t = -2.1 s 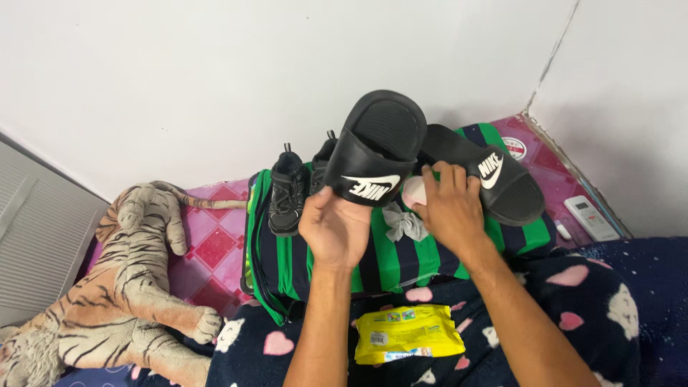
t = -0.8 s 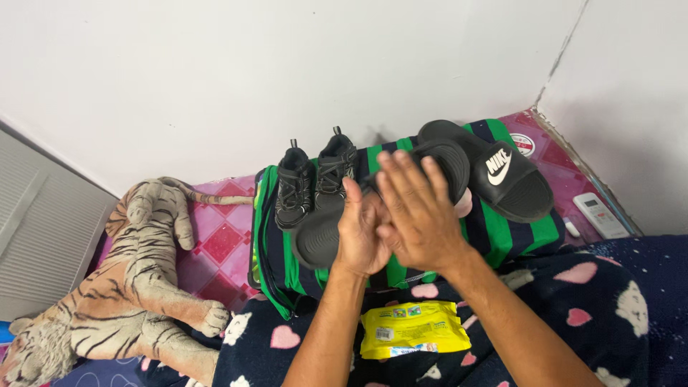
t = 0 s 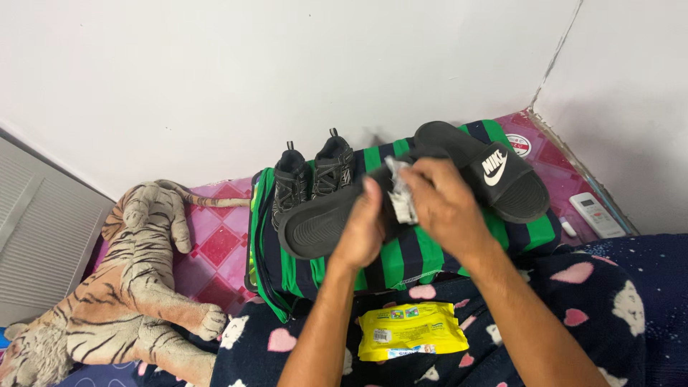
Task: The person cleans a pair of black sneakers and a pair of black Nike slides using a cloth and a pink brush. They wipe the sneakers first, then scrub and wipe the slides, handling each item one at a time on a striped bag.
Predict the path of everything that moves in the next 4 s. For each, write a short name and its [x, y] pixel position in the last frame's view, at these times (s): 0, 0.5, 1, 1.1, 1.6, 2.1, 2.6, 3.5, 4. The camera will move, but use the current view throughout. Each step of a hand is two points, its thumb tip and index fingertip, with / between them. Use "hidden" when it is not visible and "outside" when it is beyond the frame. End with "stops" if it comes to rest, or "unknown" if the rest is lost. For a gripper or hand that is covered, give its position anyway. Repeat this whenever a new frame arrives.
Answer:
black Nike slide: [355, 207] [353, 200] [367, 193] [374, 207] [363, 177] [363, 170] [382, 171] [350, 173] [355, 173]
crumpled grey wipe cloth: [400, 193] [402, 166] [403, 182] [410, 175] [380, 205] [372, 210] [378, 205] [411, 222] [411, 222]
pink scrub brush: [453, 196] [453, 196] [453, 196] [453, 196] [453, 196] [453, 196] [453, 196] [427, 189] [441, 171]
left hand: [365, 182]/[408, 174] [359, 184]/[400, 183] [332, 182]/[383, 170] [354, 195]/[395, 182] [310, 167]/[374, 145] [299, 174]/[367, 152] [314, 171]/[378, 146] [356, 175]/[352, 159] [364, 174]/[355, 165]
right hand: [413, 187]/[403, 169] [416, 172]/[406, 154] [405, 190]/[405, 172] [410, 177]/[409, 162] [388, 212]/[377, 195] [380, 215]/[370, 200] [390, 210]/[382, 198] [431, 211]/[421, 178] [444, 189]/[450, 149]

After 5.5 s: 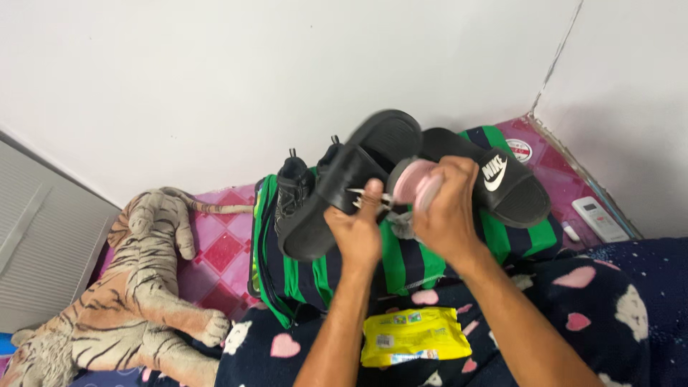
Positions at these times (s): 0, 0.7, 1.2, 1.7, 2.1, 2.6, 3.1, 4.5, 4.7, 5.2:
black Nike slide: [349, 183] [349, 181] [360, 178] [368, 173] [349, 187] [361, 187] [355, 197] [351, 196] [356, 189] [375, 182]
pink scrub brush: [415, 184] [414, 192] [463, 172] [459, 178] [452, 180] [441, 183] [436, 187] [422, 188] [440, 173] [478, 170]
left hand: [375, 185]/[372, 186] [366, 181]/[361, 178] [338, 173]/[345, 165] [350, 174]/[353, 164] [379, 187]/[374, 171] [380, 197]/[382, 166] [405, 217]/[409, 207] [388, 219]/[391, 203] [378, 215]/[370, 167] [369, 201]/[374, 164]
right hand: [423, 194]/[434, 166] [418, 208]/[434, 182] [453, 187]/[474, 159] [447, 191]/[470, 164] [449, 195]/[467, 166] [441, 197]/[455, 168] [440, 200]/[450, 168] [426, 203]/[440, 175] [442, 187]/[452, 154] [475, 192]/[476, 150]

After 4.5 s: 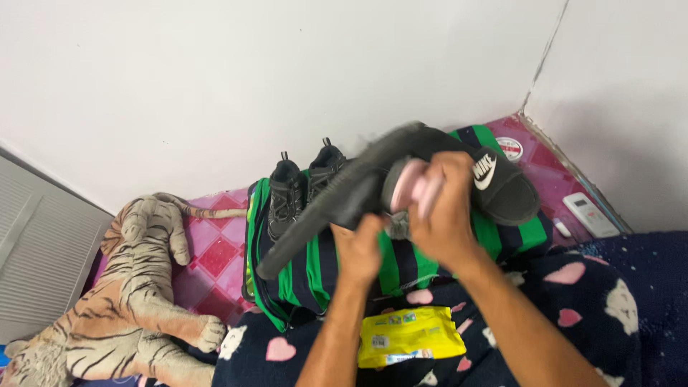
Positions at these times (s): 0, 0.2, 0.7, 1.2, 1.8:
black Nike slide: [344, 196] [347, 188] [366, 180] [359, 184] [363, 179]
pink scrub brush: [412, 186] [431, 170] [467, 167] [435, 188] [406, 198]
left hand: [381, 217]/[383, 202] [369, 213]/[361, 166] [360, 199]/[364, 163] [363, 189]/[371, 168] [342, 180]/[364, 161]
right hand: [417, 200]/[429, 172] [434, 184]/[443, 152] [465, 188]/[465, 147] [441, 203]/[457, 174] [425, 194]/[434, 177]

